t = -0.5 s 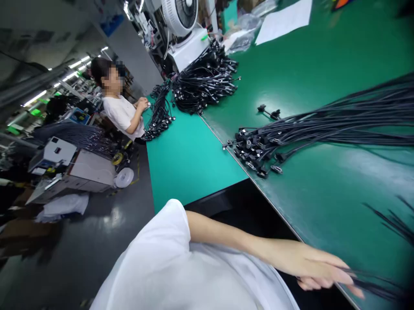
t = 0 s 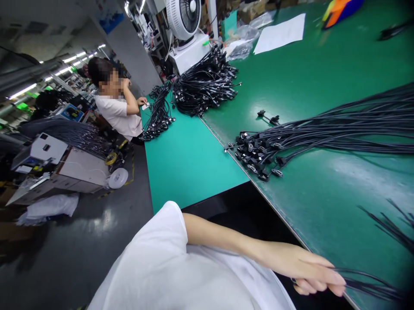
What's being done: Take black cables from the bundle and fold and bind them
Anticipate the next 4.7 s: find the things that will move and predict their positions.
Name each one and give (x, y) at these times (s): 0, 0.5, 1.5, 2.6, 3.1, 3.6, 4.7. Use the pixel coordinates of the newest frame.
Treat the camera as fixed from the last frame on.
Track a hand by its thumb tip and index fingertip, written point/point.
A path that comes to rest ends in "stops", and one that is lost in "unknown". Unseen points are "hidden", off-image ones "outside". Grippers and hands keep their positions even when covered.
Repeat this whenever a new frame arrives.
black cable with connectors: (362, 282) (367, 283) (339, 284) (330, 291) (358, 282) (360, 283) outside
left hand: (368, 292)/(334, 289) (367, 293)/(360, 284) (335, 288)/(340, 296) (352, 308)/outside (336, 282)/(366, 293) (350, 286)/(352, 303) outside

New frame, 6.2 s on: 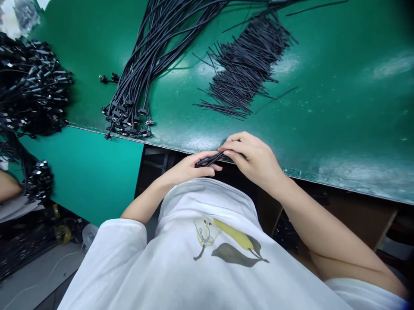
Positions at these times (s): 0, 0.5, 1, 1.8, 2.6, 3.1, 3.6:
black cable with connectors: (211, 159) (211, 153) (213, 154) (218, 149) hidden hidden hidden
left hand: (214, 171)/(221, 155) (204, 152)/(205, 143) (201, 157)/(198, 135) (206, 151)/(209, 139) (149, 117)/(149, 107) (106, 94)/(106, 80) (54, 79)/(62, 84)
right hand: (226, 151)/(218, 152) (227, 154)/(219, 154) (224, 153)/(217, 156) (231, 159)/(227, 149) unknown

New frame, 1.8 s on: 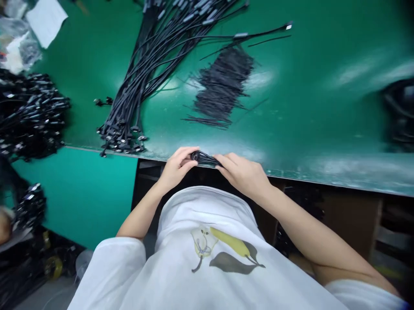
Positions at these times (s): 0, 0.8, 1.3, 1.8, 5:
black cable with connectors: hidden hidden hidden (75, 103) (179, 154)
left hand: (194, 161)/(196, 150) (139, 135)/(140, 126) (99, 116)/(99, 104) (50, 107)/(58, 111) (171, 178)/(186, 166)

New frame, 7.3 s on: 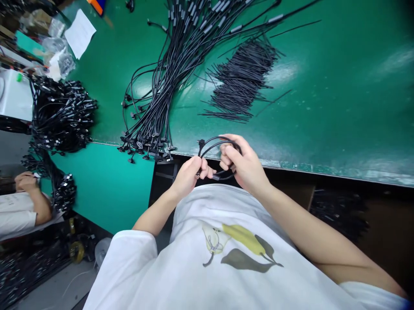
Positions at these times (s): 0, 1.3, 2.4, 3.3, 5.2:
black cable with connectors: (217, 151) (227, 160) (230, 163) (213, 142) (158, 149)
left hand: (202, 156)/(205, 169) (217, 165)/(223, 164) (204, 173)/(212, 165) (138, 140)/(157, 144) (154, 162)/(167, 142)
right hand: (222, 147)/(221, 139) (229, 141)/(215, 152) (230, 159)/(227, 157) (248, 164)/(243, 161) unknown

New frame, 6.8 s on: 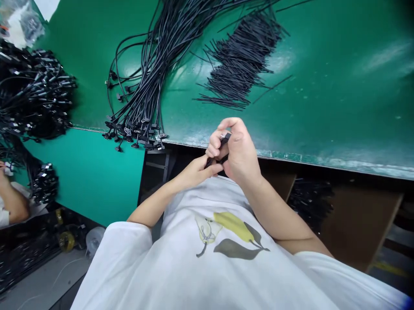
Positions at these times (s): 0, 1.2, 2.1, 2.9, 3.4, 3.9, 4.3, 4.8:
black cable with connectors: (219, 151) (224, 155) (221, 136) (211, 156) (210, 156) (207, 138) (223, 132) (207, 146)
black twist tie: hidden hidden (210, 138) hidden hidden (204, 146) hidden hidden
left hand: (225, 165)/(222, 164) (223, 155)/(219, 167) (219, 140)/(225, 137) (212, 157)/(220, 158) (214, 155)/(215, 161) (204, 145)/(210, 144) (211, 154)/(225, 158) (229, 152)/(233, 158)
right hand: (239, 129)/(224, 131) (246, 119)/(243, 123) (222, 148)/(222, 154) (211, 163)/(215, 160) (210, 165)/(216, 161) (207, 149)/(212, 156) (221, 141)/(225, 154) (224, 141)/(226, 154)

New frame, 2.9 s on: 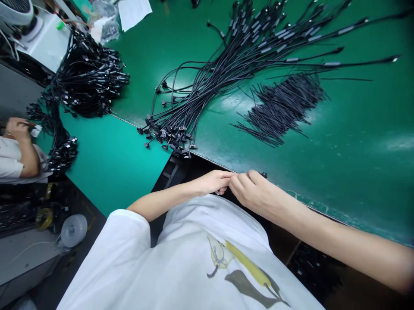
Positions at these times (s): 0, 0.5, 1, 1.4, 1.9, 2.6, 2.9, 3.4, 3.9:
black cable with connectors: (238, 178) (238, 178) (240, 161) (263, 160) (241, 168) (257, 169) (257, 168) (260, 173) hidden
black twist tie: hidden hidden (235, 167) hidden hidden (252, 173) hidden hidden hidden
left hand: (240, 180)/(245, 183) (245, 179)/(240, 185) (237, 166)/(242, 167) (242, 177)/(255, 185) (262, 180)/(262, 188) (263, 174)/(267, 169) (267, 169)/(265, 160) (265, 177)/(265, 167) (265, 164)/(262, 162)
right hand: (239, 185)/(241, 184) (237, 187)/(241, 185) (238, 171)/(239, 179) (260, 168)/(258, 181) (262, 168)/(259, 181) (257, 171)/(261, 182) (259, 180)/(253, 166) (267, 179)/(258, 169) unknown

